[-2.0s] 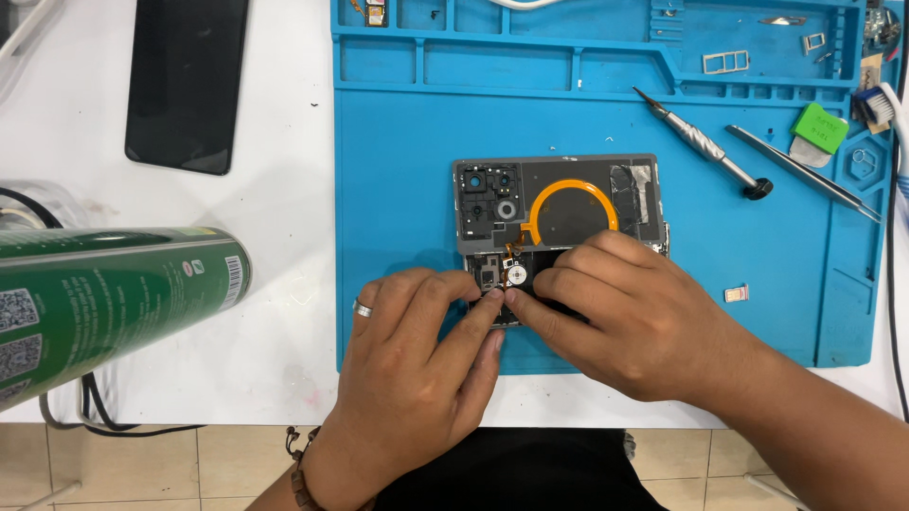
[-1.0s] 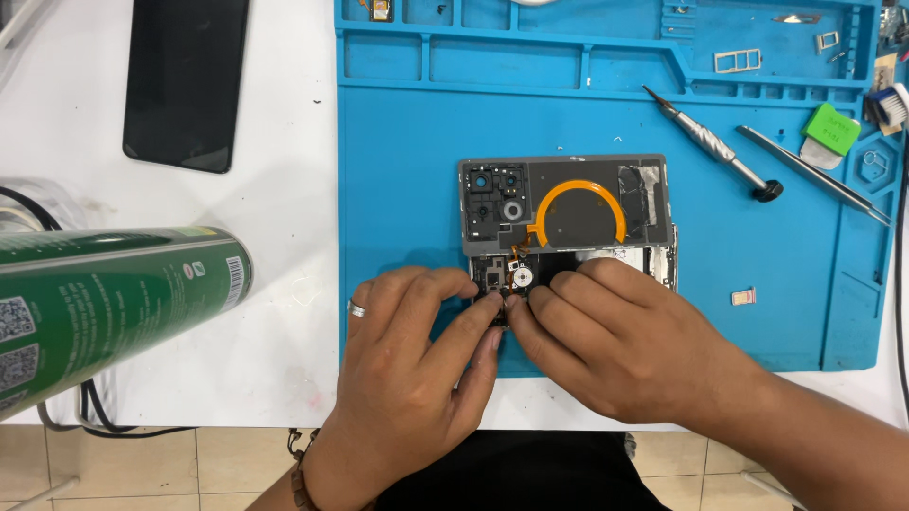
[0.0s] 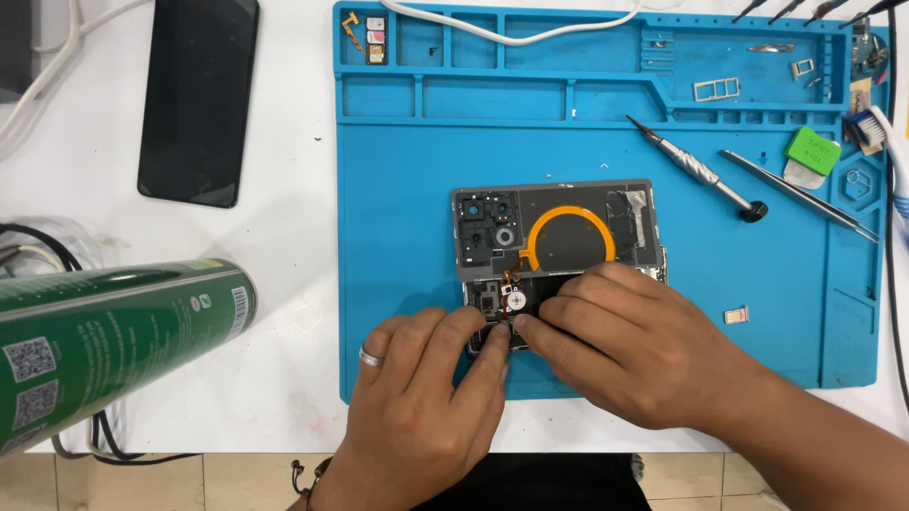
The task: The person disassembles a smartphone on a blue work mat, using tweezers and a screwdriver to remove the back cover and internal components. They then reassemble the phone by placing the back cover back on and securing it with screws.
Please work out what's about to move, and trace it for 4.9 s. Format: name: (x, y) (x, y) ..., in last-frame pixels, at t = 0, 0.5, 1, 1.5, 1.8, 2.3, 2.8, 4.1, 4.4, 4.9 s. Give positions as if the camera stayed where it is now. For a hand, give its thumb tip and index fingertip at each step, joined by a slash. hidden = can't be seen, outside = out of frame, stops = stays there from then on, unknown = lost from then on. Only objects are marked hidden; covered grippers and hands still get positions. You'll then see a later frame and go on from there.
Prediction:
silver precision screwdriver with black cap: (697, 169) (697, 169) (697, 169) (697, 169) (697, 169) (697, 169) (697, 169) (721, 235) (725, 232) (783, 243)
phone back cover with orange ring inside: (554, 230) (554, 230) (554, 230) (554, 230) (554, 230) (554, 230) (554, 230) (565, 223) (566, 227) (587, 230)
left hand: (500, 351)/(502, 334) (537, 362)/(515, 331) (543, 379)/(517, 342) (464, 376)/(458, 352) (473, 377)/(463, 351) (460, 365)/(456, 348) (463, 371)/(461, 345) (465, 248)/(439, 165) (464, 251)/(439, 164) (475, 256)/(464, 191)
right hand: (534, 344)/(522, 322) (575, 319)/(563, 302) (579, 318)/(566, 301) (542, 339)/(522, 325) (547, 337)/(524, 321) (600, 330)/(591, 313) (731, 233)/(769, 197) (677, 238)/(667, 220) (664, 240)/(668, 223) (693, 241)/(722, 207)

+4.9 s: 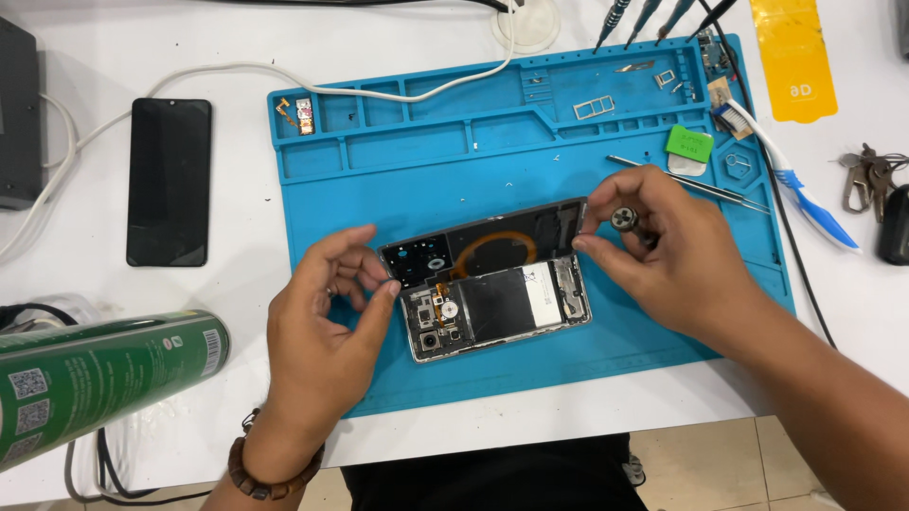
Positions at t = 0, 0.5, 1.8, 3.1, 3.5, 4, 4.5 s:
silver precision screwdriver with black cap: (641, 231) (630, 305) (892, 148) (808, 162) (702, 117) (563, 71) (559, 63)
phone back cover with orange ring inside: (486, 246) (504, 297) (457, 263) (473, 235) stops
left hand: (391, 281)/(371, 229) (395, 315)/(404, 318) (383, 283)/(365, 251) (332, 283)/(339, 272) (343, 283)/(352, 271) (331, 284)/(337, 276) (331, 285)/(338, 276)
right hand: (583, 241)/(597, 210) (608, 265)/(598, 273) outside/(878, 106) (867, 117)/(813, 111) (660, 113)/(647, 112) (534, 86)/(557, 85) (543, 77)/(568, 94)

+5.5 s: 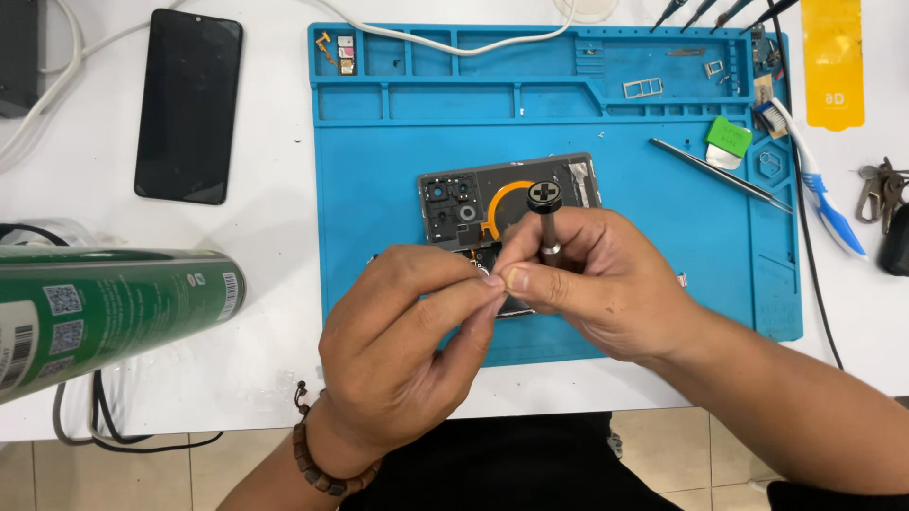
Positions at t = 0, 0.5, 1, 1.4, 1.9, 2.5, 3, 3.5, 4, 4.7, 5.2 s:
silver precision screwdriver with black cap: (550, 241) (693, 231) (611, 309) (603, 315) (581, 302) (524, 291) (520, 293) (481, 306) stops
left hand: (493, 294)/(498, 286) (429, 328)/(414, 331) (455, 365)/(402, 315) (461, 361)/(404, 312) (467, 339)/(424, 305) (460, 329)/(434, 276) (455, 325)/(432, 275) stops
right hand: (507, 277)/(501, 279) (693, 238)/(629, 214) (598, 319)/(686, 253) (592, 333)/(666, 268) (565, 328)/(631, 277) (506, 306)/(522, 273) (500, 306)/(512, 274) (462, 330)/(494, 303) (476, 322)/(491, 307) (477, 321)/(488, 313) (453, 335)/(492, 309)

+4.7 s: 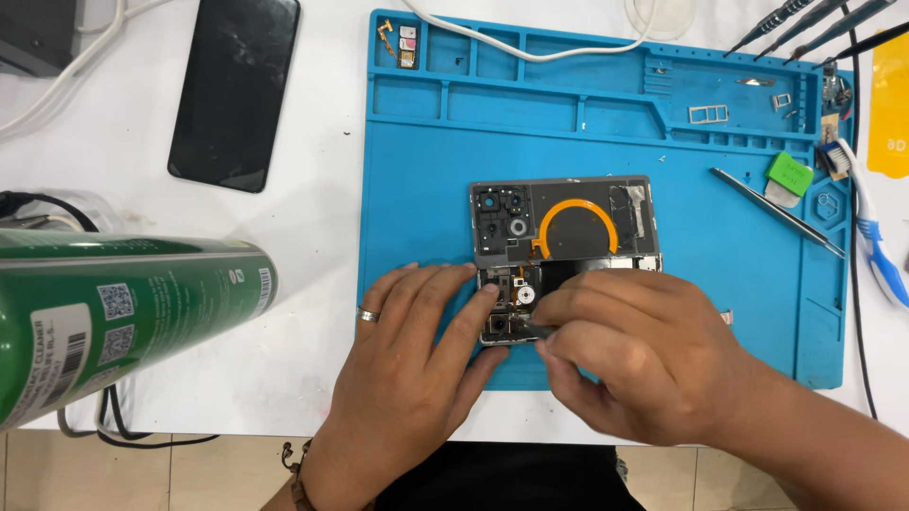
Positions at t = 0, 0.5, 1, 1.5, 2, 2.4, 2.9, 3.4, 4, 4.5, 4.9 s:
silver precision screwdriver with black cap: (545, 334) (549, 336) (557, 340) (552, 333) (558, 337) (574, 329) (634, 307) (754, 260) (864, 202) (824, 220) (836, 275)
left hand: (509, 341)/(492, 290) (507, 341)/(492, 290) (507, 343)/(492, 292) (511, 346)/(491, 293) (511, 346)/(492, 294) (510, 347)/(491, 292) (517, 355)/(502, 328) (449, 303)/(440, 317) (463, 274)/(459, 276) (462, 278)/(463, 278) (457, 300)/(451, 307)
right hand: (547, 347)/(565, 342) (514, 357)/(568, 337) (538, 349)/(574, 353) (514, 361)/(573, 338) (530, 349)/(574, 344) (541, 342)/(591, 324) (612, 318)/(682, 277) (740, 255)/(834, 243) (842, 190)/outside (809, 208)/(899, 200) (799, 259)/(903, 251)

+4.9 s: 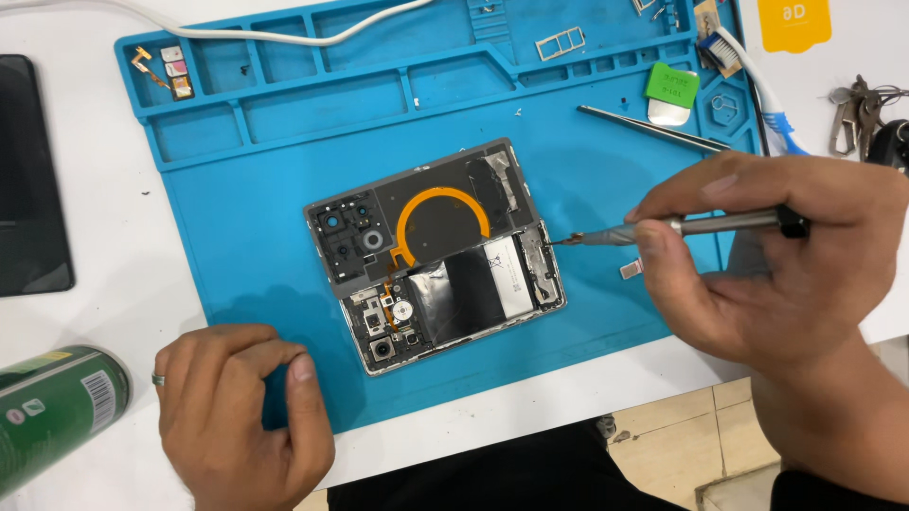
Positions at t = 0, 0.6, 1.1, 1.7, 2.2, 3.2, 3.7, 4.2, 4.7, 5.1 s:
silver precision screwdriver with black cap: (679, 227) (633, 268) (623, 278) (615, 284) (607, 292) (620, 275) (604, 284) (456, 309) stops
left hand: (295, 354)/(297, 360) (311, 331)/(308, 338) (310, 332)/(310, 341) (296, 331)/(297, 339) (305, 328)/(304, 337) (302, 325)/(302, 336) (290, 352)/(299, 358) (284, 388)/(305, 403) (280, 387)/(302, 401) (282, 387)/(305, 395)
right hand: (643, 213)/(737, 185) (603, 272)/(643, 240) (573, 292)/(639, 273) (567, 327)/(651, 295) (624, 294)/(628, 316) (577, 280)/(648, 276) (573, 276)/(643, 266) (440, 319)/(478, 286) (438, 322)/(468, 286) (435, 327)/(467, 287)

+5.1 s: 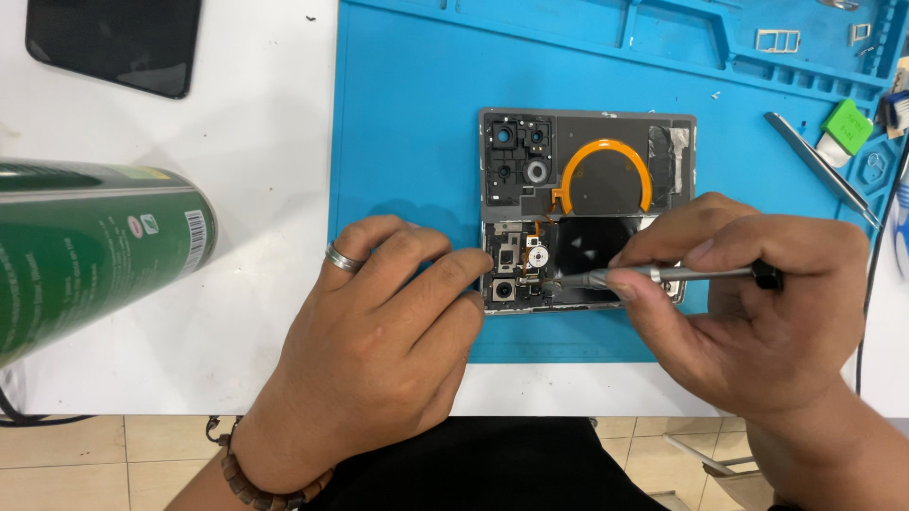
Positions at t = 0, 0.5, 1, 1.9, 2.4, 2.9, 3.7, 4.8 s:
silver precision screwdriver with black cap: (662, 274) (630, 316) (596, 331) (599, 325) (747, 347) (834, 368) (867, 412) (832, 298)
left hand: (451, 299)/(459, 316) (447, 299)/(454, 320) (442, 304)/(444, 321) (456, 294)/(457, 308) (470, 291)/(472, 307) (627, 387)/(623, 385) (650, 374)/(654, 363) (532, 327)/(500, 240)
right hand: (613, 287)/(706, 256) (571, 337)/(664, 346) (539, 374)/(633, 355) (535, 369)/(616, 330) (682, 362)/(811, 347) (840, 363)/outside (821, 421)/outside (775, 299)/(881, 301)

